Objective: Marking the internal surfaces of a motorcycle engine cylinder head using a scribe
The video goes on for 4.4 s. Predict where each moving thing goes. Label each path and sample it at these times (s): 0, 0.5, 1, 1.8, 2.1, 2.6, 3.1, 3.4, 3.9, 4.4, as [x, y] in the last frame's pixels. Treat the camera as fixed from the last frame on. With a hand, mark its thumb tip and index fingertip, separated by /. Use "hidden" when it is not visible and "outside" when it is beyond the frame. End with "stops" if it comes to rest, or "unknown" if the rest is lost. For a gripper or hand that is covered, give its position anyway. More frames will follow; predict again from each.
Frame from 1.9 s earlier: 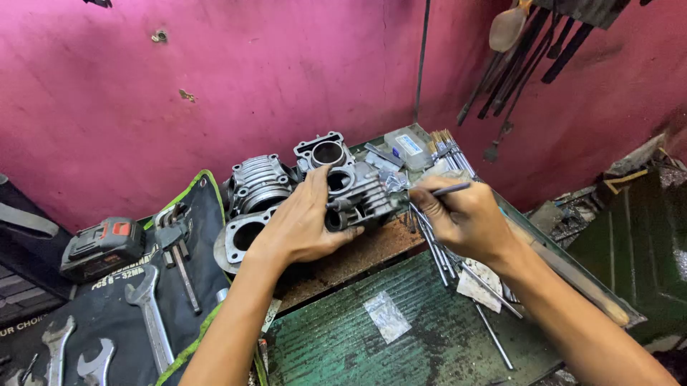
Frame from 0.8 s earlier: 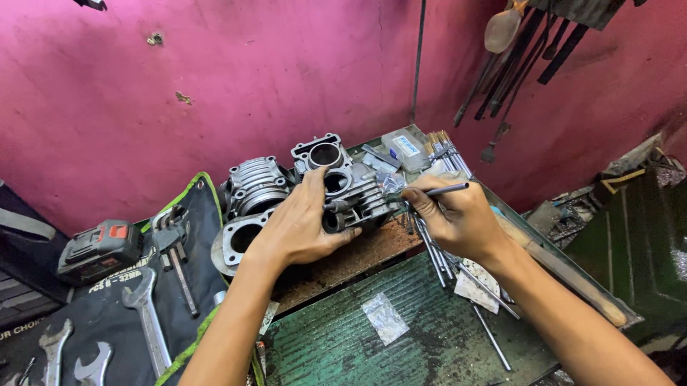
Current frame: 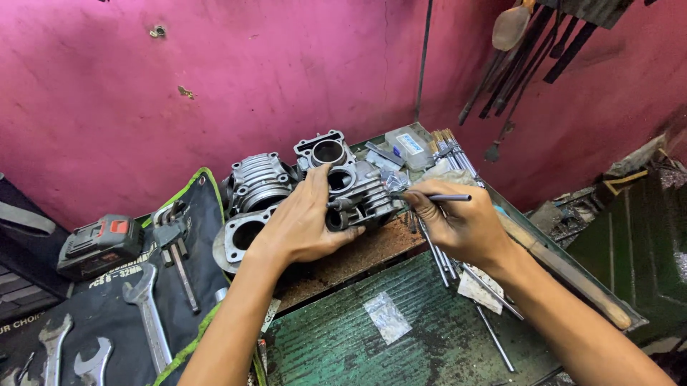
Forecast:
steel scribe rod: [434, 197] [435, 187] [444, 177] [451, 182] [432, 198] [434, 195] [434, 197] [434, 192] [443, 181] [444, 176]
right hand: [410, 188]/[402, 196] [414, 183]/[410, 196] [421, 175]/[422, 197] [427, 173]/[419, 188] [407, 188]/[405, 201] [414, 186]/[407, 199] [409, 188]/[404, 204] [415, 185]/[408, 203] [421, 181]/[419, 198] [424, 176]/[422, 193]

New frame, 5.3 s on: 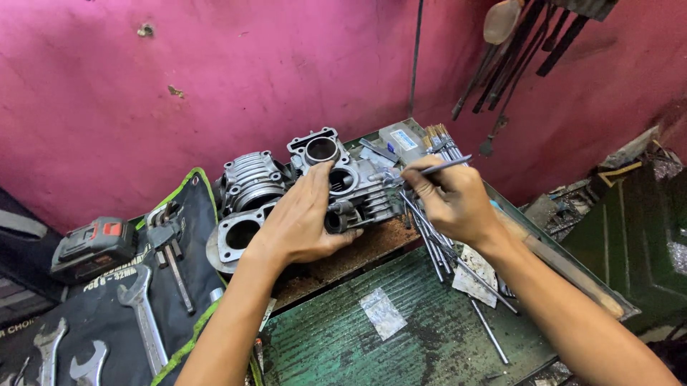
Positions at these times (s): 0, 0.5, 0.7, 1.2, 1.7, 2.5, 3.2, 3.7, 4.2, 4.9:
steel scribe rod: [432, 170] [430, 166] [438, 157] [440, 160] [446, 160] [419, 178] [430, 189] [423, 196] stops
right hand: [409, 169]/[402, 178] [411, 167]/[403, 175] [415, 168]/[407, 180] [417, 172]/[408, 177] [418, 173]/[410, 175] [405, 180]/[396, 183] [410, 192]/[405, 191] [404, 196]/[395, 202] stops

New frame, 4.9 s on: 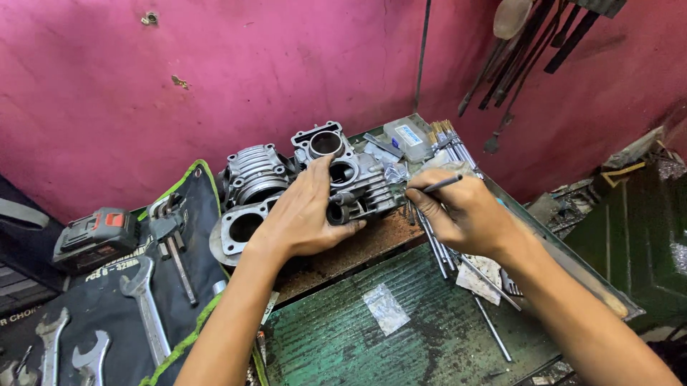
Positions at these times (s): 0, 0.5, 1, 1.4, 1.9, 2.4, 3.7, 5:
steel scribe rod: [429, 189] [444, 171] [433, 185] [437, 184] [450, 170] [457, 173] [455, 177] [458, 169]
right hand: [411, 189]/[403, 196] [424, 173]/[418, 177] [410, 186]/[405, 189] [416, 183]/[408, 187] [430, 169]/[423, 172] [432, 175]/[419, 183] [422, 174]/[409, 176] [425, 164]/[417, 179]

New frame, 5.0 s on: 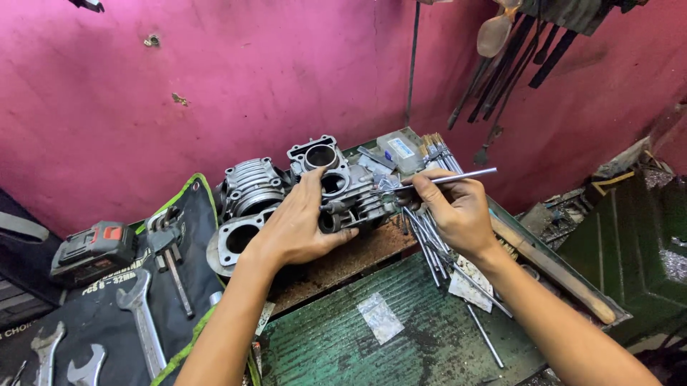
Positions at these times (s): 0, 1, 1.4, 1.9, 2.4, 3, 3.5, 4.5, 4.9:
steel scribe rod: [445, 179] [430, 182] [443, 176] [449, 174] [441, 178] [429, 185] [435, 182] [438, 181] [444, 177]

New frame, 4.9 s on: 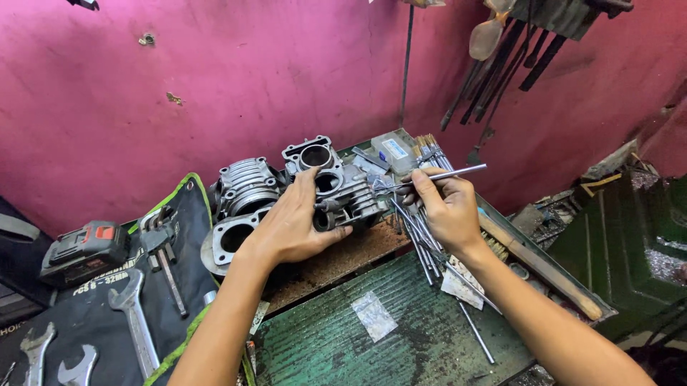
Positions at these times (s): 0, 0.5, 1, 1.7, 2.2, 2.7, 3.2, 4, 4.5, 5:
finned metal cylinder head: [346, 197] [345, 198] [346, 198] [347, 198] [347, 198] [345, 201] [353, 220] [355, 221] [353, 217] [339, 206]
steel scribe rod: [437, 177] [433, 179] [434, 177] [437, 176] [429, 183] [449, 175] [442, 180] [437, 190] [442, 189] [383, 184]
left hand: [346, 236]/[321, 168] [348, 237]/[322, 168] [348, 235]/[322, 167] [348, 236]/[323, 165] [348, 236]/[324, 165] [349, 242]/[326, 167] [331, 241]/[338, 179] [363, 275]/[314, 176] [366, 255]/[310, 165] [344, 236]/[307, 150]
right hand: [414, 172]/[403, 183] [411, 172]/[403, 184] [411, 171]/[401, 180] [415, 172]/[404, 183] [409, 179]/[400, 190] [431, 167]/[424, 176] [426, 170]/[421, 175] [419, 179]/[410, 182] [422, 177]/[413, 179] [362, 182]/[352, 175]

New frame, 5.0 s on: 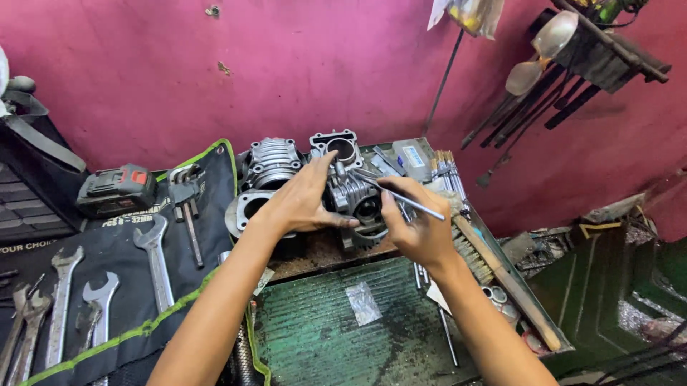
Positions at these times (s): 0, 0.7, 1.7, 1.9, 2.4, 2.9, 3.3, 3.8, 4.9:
steel scribe rod: [403, 198] [393, 225] [390, 228] [399, 224] [387, 231] [393, 227] [393, 229] [397, 221] [397, 239]
right hand: [385, 192]/[377, 184] [369, 220]/[367, 211] [369, 214]/[362, 210] [378, 213]/[370, 205] [373, 228]/[367, 227] [371, 212]/[363, 206] [375, 215]/[367, 211] [380, 206]/[369, 199] [379, 226]/[372, 221]

